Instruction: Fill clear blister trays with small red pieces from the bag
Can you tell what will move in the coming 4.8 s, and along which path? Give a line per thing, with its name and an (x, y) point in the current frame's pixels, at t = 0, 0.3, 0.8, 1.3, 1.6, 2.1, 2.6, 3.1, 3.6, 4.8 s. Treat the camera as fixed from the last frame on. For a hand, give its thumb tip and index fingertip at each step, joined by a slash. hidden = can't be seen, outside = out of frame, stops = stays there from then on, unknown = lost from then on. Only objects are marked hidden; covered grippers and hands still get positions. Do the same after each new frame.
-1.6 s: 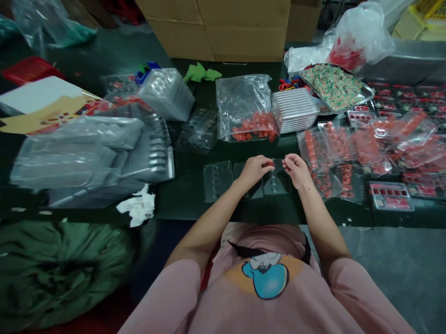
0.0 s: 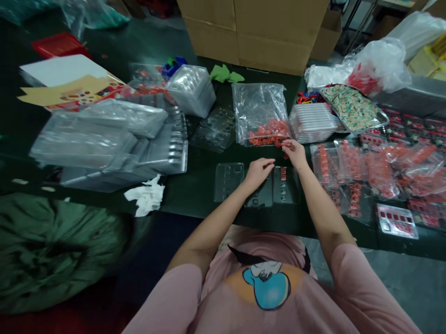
small red piece: (283, 145) (282, 162) (296, 174) (288, 183) (287, 180) (288, 179) (287, 179) hidden hidden (291, 181)
small red piece: (285, 156) (285, 156) (285, 156) (285, 156) (285, 156) (285, 156) (285, 156) (285, 155) (281, 169) (288, 185)
left hand: (273, 165)/(276, 161) (281, 166)/(283, 160) (292, 177)/(296, 172) (285, 185)/(289, 183) (285, 183)/(289, 182) (287, 183)/(291, 181) (286, 182)/(289, 182) (286, 184)/(290, 184) (279, 169)/(279, 167) (288, 189)/(290, 191)
right hand: (282, 148)/(282, 144) (283, 164)/(284, 162) (293, 176)/(290, 175) (297, 177)/(295, 176) (297, 175)/(295, 173) (295, 177)/(293, 175) (294, 178)/(293, 176) (284, 157)/(282, 152) (280, 173)/(281, 170) (292, 167)/(288, 162)

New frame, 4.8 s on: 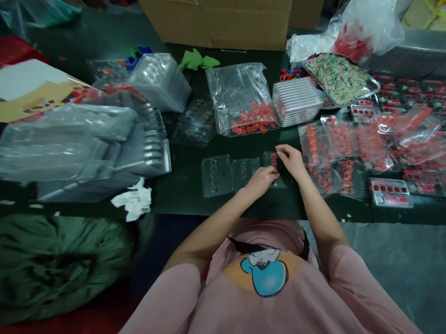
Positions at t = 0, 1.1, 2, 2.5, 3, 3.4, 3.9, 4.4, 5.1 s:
small red piece: hidden (253, 156) (259, 162) (274, 177) (277, 179) (276, 181) (276, 181) (276, 181) hidden
small red piece: hidden hidden hidden hidden hidden hidden (266, 136) (250, 153) (253, 159)
left hand: (277, 176)/(280, 178) (256, 156)/(255, 154) (261, 158)/(259, 160) (273, 175)/(273, 171) (277, 184)/(280, 184) (279, 184)/(281, 187) (273, 173)/(275, 167) (251, 156)/(251, 152) (255, 161)/(251, 160)
right hand: (278, 152)/(274, 148) (258, 156)/(259, 154) (263, 159)/(261, 160) (279, 173)/(278, 172) (288, 170)/(286, 170) (279, 144)/(275, 141) (267, 138)/(264, 136) (251, 157)/(250, 153) (256, 163)/(250, 158)

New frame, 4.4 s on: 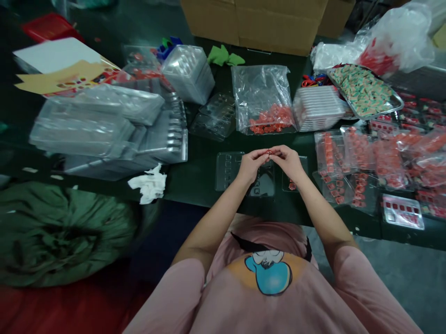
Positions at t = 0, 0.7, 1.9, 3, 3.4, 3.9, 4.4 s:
small red piece: (269, 152) (281, 160) (277, 154) (264, 160) (244, 160) stops
small red piece: hidden hidden hidden (281, 125) (263, 141) (247, 152) (240, 152)
left hand: (270, 155)/(268, 151) (273, 161)/(268, 159) (262, 153)/(260, 149) (269, 165)/(274, 160) (257, 147)/(256, 141) (249, 148)/(247, 151) (242, 153)/(240, 150)
right hand: (269, 156)/(268, 152) (272, 163)/(267, 157) (265, 154)/(261, 154) (279, 134)/(275, 127) (262, 145)/(261, 140) (250, 154)/(245, 151) (243, 154)/(240, 152)

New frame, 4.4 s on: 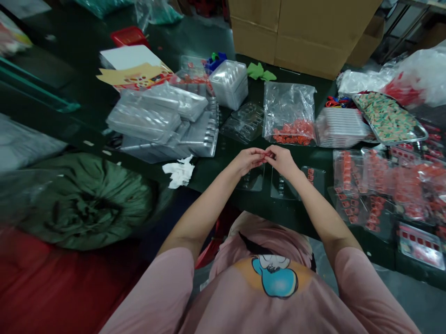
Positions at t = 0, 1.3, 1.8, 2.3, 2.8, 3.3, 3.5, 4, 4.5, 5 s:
clear blister tray: (251, 173) (248, 169) (249, 169) (250, 168) (270, 177) (269, 173) stops
small red piece: (266, 155) (247, 154) (248, 154) (250, 154) (258, 157) (268, 159) stops
small red piece: hidden hidden hidden hidden hidden (287, 147) (275, 153) (267, 155) (268, 166) (264, 166)
left hand: (267, 156)/(265, 153) (249, 157)/(253, 155) (249, 155)/(252, 154) (251, 156)/(254, 156) (271, 164)/(275, 164) (271, 157)/(272, 151) (274, 151)/(273, 150) (269, 161)/(268, 154) (269, 167)/(272, 167) (265, 167)/(267, 167)
right hand: (267, 157)/(264, 155) (285, 156)/(283, 156) (285, 156)/(284, 156) (282, 157)/(280, 156) (288, 144)/(284, 135) (285, 151)/(284, 148) (278, 154)/(277, 150) (280, 155)/(277, 153) (290, 159)/(287, 158) (298, 153)/(296, 152)

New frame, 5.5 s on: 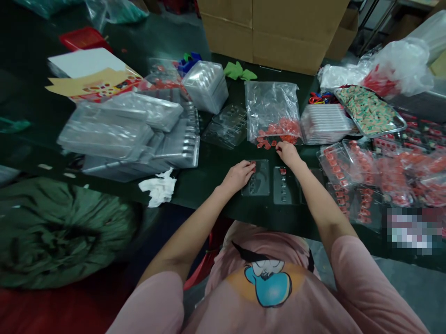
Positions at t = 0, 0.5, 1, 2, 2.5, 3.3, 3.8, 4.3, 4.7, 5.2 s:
small red piece: (278, 148) (284, 171) (283, 175) (290, 173) (286, 178) (282, 176) stops
small red piece: hidden hidden hidden hidden hidden hidden (273, 141) (280, 162) (283, 180) (284, 181)
left hand: (253, 172)/(257, 167) (275, 171)/(278, 167) (267, 163)/(271, 161) (289, 178)/(290, 172) (286, 180)/(289, 178) (283, 179)/(284, 177) (284, 177)/(286, 177) (280, 161)/(279, 160) (285, 183)/(287, 181) (286, 184)/(288, 185)
right hand: (278, 152)/(275, 150) (288, 173)/(283, 171) (284, 178)/(280, 177) (290, 174)/(293, 170) (300, 172)/(301, 172) (296, 169)/(297, 168) (275, 145)/(270, 142) (280, 165)/(281, 163) (299, 177)/(297, 176) (287, 163)/(285, 163)

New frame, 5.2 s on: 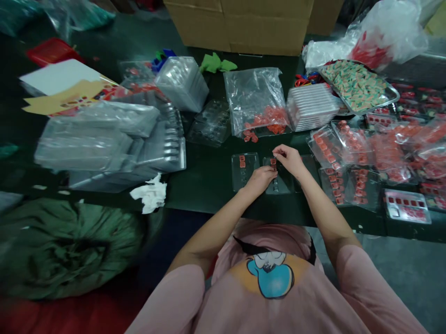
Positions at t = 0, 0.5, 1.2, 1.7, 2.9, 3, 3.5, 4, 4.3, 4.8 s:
small red piece: hidden (256, 140) (278, 173) (274, 172) (272, 172) (275, 176) (277, 180) (275, 181) (274, 181) hidden
small red piece: hidden hidden hidden hidden hidden hidden hidden (252, 132) (254, 139) (276, 182)
left hand: (277, 175)/(279, 176) (276, 175)/(276, 177) (279, 176)/(283, 170) (274, 173)/(270, 167) (273, 171)/(273, 168) (275, 174)/(277, 171) (279, 184)/(282, 184) (279, 183)/(282, 182) (256, 166)/(260, 159) (276, 186)/(278, 182)
right hand: (275, 154)/(273, 154) (257, 144)/(254, 142) (277, 172)/(278, 173) (276, 177)/(273, 173) (285, 178)/(280, 172) (290, 176)/(286, 171) (291, 174)/(287, 169) (255, 138)/(249, 132) (253, 144)/(252, 139) (279, 185)/(276, 179)

